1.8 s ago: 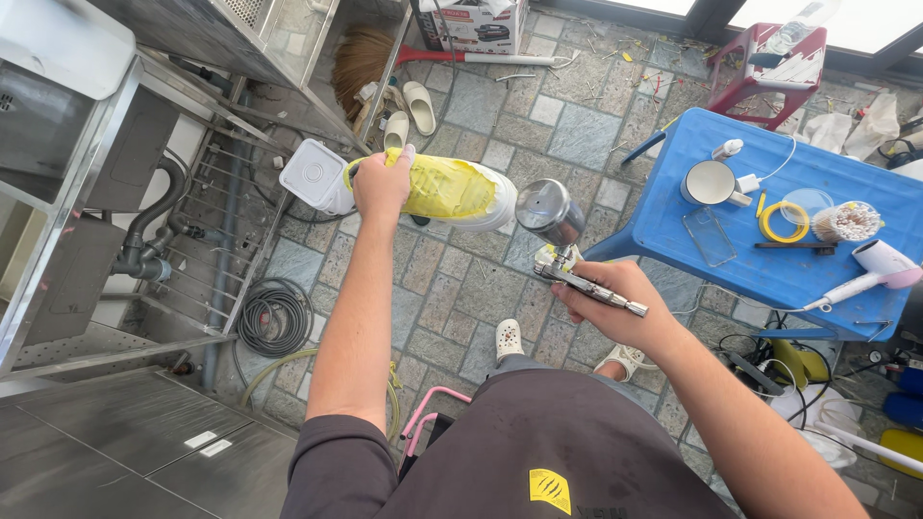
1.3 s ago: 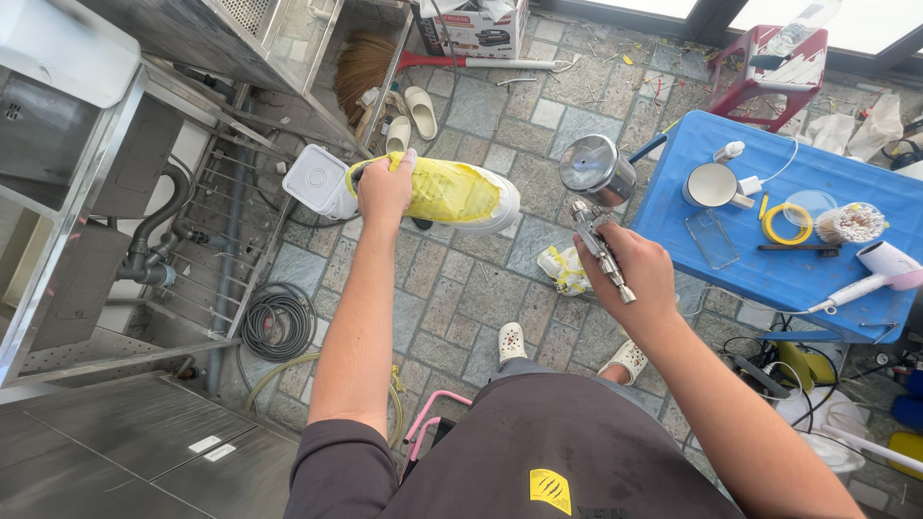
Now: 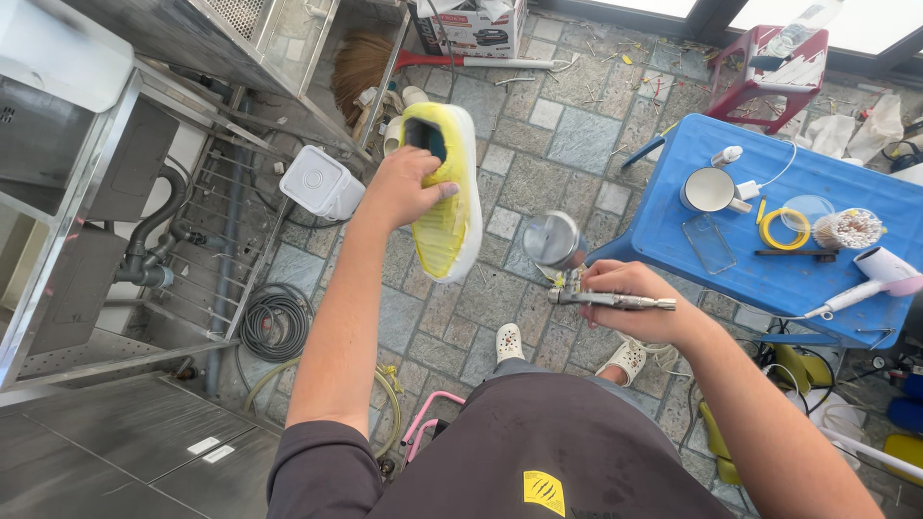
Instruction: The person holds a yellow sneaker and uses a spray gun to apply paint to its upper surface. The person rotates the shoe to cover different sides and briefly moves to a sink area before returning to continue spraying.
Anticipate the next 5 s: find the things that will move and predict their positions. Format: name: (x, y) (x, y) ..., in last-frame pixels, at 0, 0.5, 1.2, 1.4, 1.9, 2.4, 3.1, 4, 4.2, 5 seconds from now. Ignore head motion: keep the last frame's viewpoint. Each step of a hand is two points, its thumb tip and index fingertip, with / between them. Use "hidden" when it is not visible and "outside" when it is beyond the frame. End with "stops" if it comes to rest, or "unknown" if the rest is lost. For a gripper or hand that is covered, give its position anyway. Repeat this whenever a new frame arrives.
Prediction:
yellow-taped sneaker with white sole: (444, 195) (461, 195) (474, 202) (475, 200) (474, 213) (471, 224) (468, 224) (475, 209) (469, 204) (467, 198)
metal spray gun with paint cup: (568, 278) (548, 294) (576, 227) (559, 251) (562, 248) (604, 199) (573, 240) (578, 232) (568, 255) (554, 279)
left hand: (454, 189)/(433, 177) (452, 188)/(452, 172) (453, 191)/(463, 173) (452, 189)/(460, 170) (460, 203)/(465, 182) (460, 219)/(465, 201) (462, 221)/(467, 203) (467, 198)/(469, 182) (467, 188)/(467, 174) (468, 178)/(462, 176)
right hand: (588, 317)/(587, 315) (557, 326)/(564, 319) (569, 260)/(584, 262) (563, 293)/(570, 284) (563, 289)/(567, 294) (588, 233)/(601, 239) (571, 275)/(581, 286) (571, 264)/(585, 276) (565, 293)/(573, 298) (543, 315)/(560, 323)

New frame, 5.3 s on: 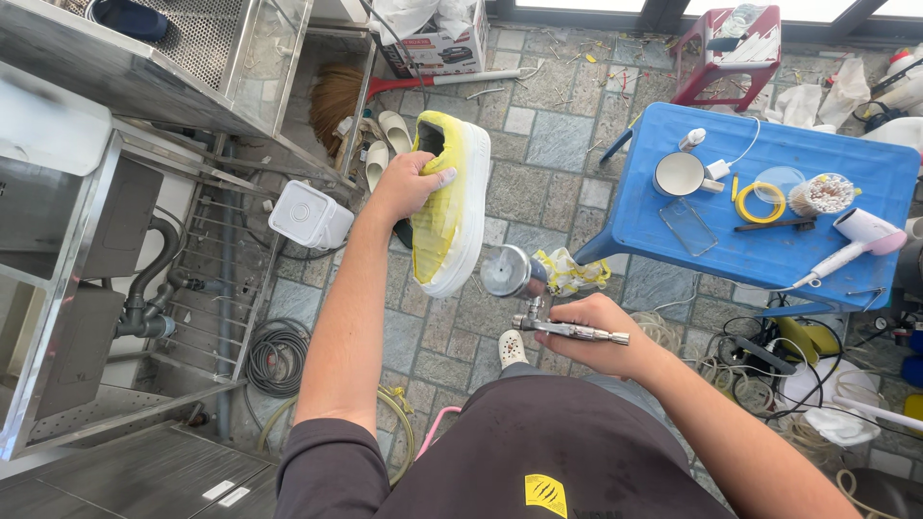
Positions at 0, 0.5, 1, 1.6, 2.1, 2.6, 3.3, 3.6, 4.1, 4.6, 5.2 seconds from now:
yellow-taped sneaker with white sole: (450, 203) (450, 205) (444, 196) (444, 196) (445, 183) (441, 182) (451, 193) (469, 204) (480, 206) (448, 197) (450, 189)
metal spray gun with paint cup: (535, 306) (554, 262) (547, 280) (548, 275) (544, 257) (553, 246) (561, 265) (569, 248) (577, 229) (557, 255) (558, 277)
left hand: (451, 174)/(444, 176) (451, 175)/(444, 180) (441, 159)/(427, 170) (442, 160)/(426, 172) (450, 157)/(432, 169) (443, 168)/(424, 177) (457, 195)/(439, 195) (475, 216)/(459, 207) (485, 228)/(470, 214) (463, 190)/(439, 187) (451, 177)/(429, 182)
right hand: (542, 340)/(556, 344) (552, 296)/(562, 300) (547, 314)/(559, 310) (551, 314)/(561, 315) (543, 293)/(549, 288) (539, 275)/(549, 283) (554, 298)/(558, 301) (552, 279)/(565, 295) (552, 259)/(556, 273) (556, 285)/(554, 290) (555, 309)/(556, 316)

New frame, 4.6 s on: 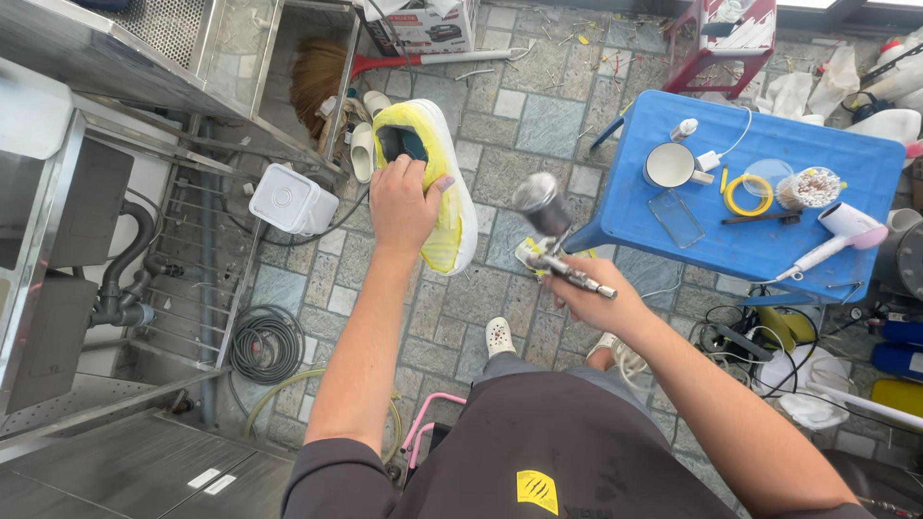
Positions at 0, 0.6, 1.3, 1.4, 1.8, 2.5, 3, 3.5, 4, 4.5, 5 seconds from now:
yellow-taped sneaker with white sole: (437, 185) (438, 176) (454, 199) (454, 201) (445, 208) (446, 222) (452, 230) (451, 231) (448, 225) (448, 224) (456, 230)
metal spray gun with paint cup: (548, 245) (550, 267) (569, 220) (566, 236) (565, 251) (553, 231) (568, 200) (570, 216) (564, 237) (576, 209) (590, 205)
left hand: (452, 178)/(427, 174) (440, 164)/(417, 169) (438, 173)/(425, 180) (434, 167)/(420, 178) (407, 173)/(395, 197) (403, 201)/(411, 221) (412, 203)/(414, 223) (412, 201)/(418, 218) (415, 188)/(421, 199) (412, 188)/(418, 199) (438, 236)/(441, 228)
right hand: (547, 276)/(545, 280) (546, 300)/(547, 307) (558, 254)/(572, 255) (559, 268)/(576, 268) (563, 287)/(572, 284) (557, 266)/(563, 265) (566, 232)/(576, 232) (567, 250)/(580, 254) (582, 267)/(581, 264) (570, 242)/(584, 244) (572, 238)/(584, 238)

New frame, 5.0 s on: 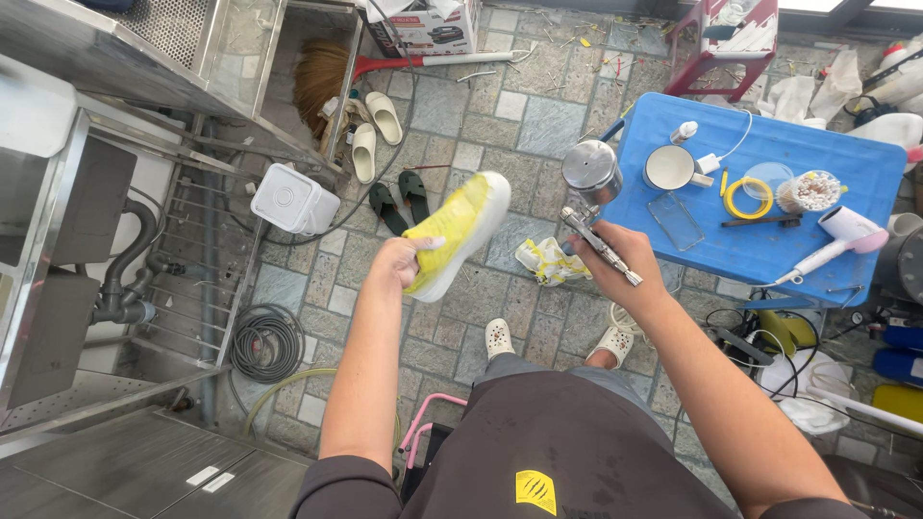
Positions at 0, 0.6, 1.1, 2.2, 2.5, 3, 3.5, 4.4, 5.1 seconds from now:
yellow-taped sneaker with white sole: (456, 234) (428, 235) (442, 237) (458, 237) (464, 240) (463, 232) (462, 216) stops
metal spray gun with paint cup: (588, 211) (599, 240) (580, 234) (536, 236) (560, 205) (551, 213) (536, 258) stops
left hand: (438, 239)/(441, 231) (422, 247)/(405, 244) (424, 246)/(419, 237) (443, 247)/(438, 240) (445, 249)/(440, 242) (441, 239)/(442, 234) (441, 218)/(447, 217) (451, 220)/(451, 213) (449, 215)/(455, 211)
right hand: (571, 244)/(582, 244) (582, 269)/(588, 270) (567, 264)/(579, 267) (537, 264)/(543, 268) (555, 233)/(566, 242) (551, 243)/(564, 246) (541, 291)/(549, 293) (535, 290)/(540, 283) (540, 291)/(544, 285)

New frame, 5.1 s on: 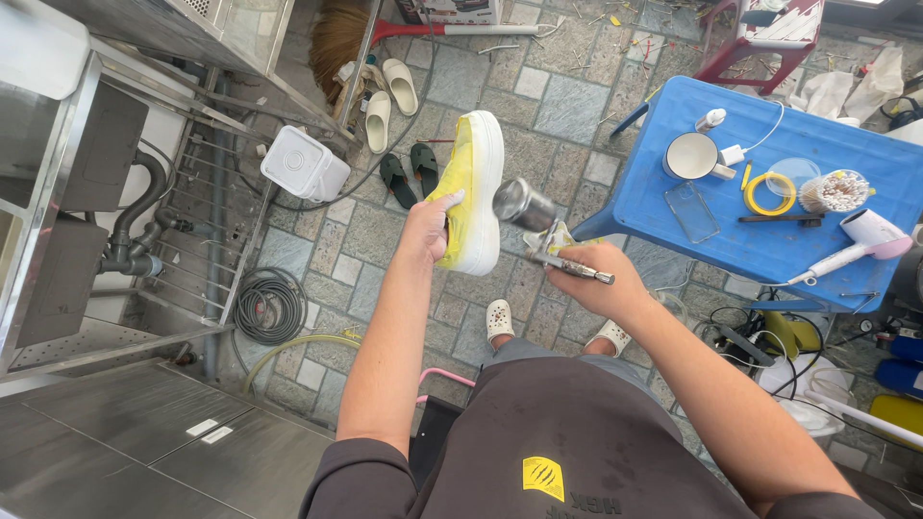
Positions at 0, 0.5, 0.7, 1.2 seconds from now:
yellow-taped sneaker with white sole: (470, 193) (433, 282) (406, 300) (388, 337)
metal spray gun with paint cup: (545, 241) (603, 218) (604, 225) (612, 225)
left hand: (459, 193)/(465, 189) (426, 261)/(429, 266) (396, 280)/(394, 283) (396, 325)/(387, 330)
right hand: (549, 274)/(553, 268) (582, 250)/(590, 262) (583, 258)/(591, 269) (589, 260)/(593, 268)

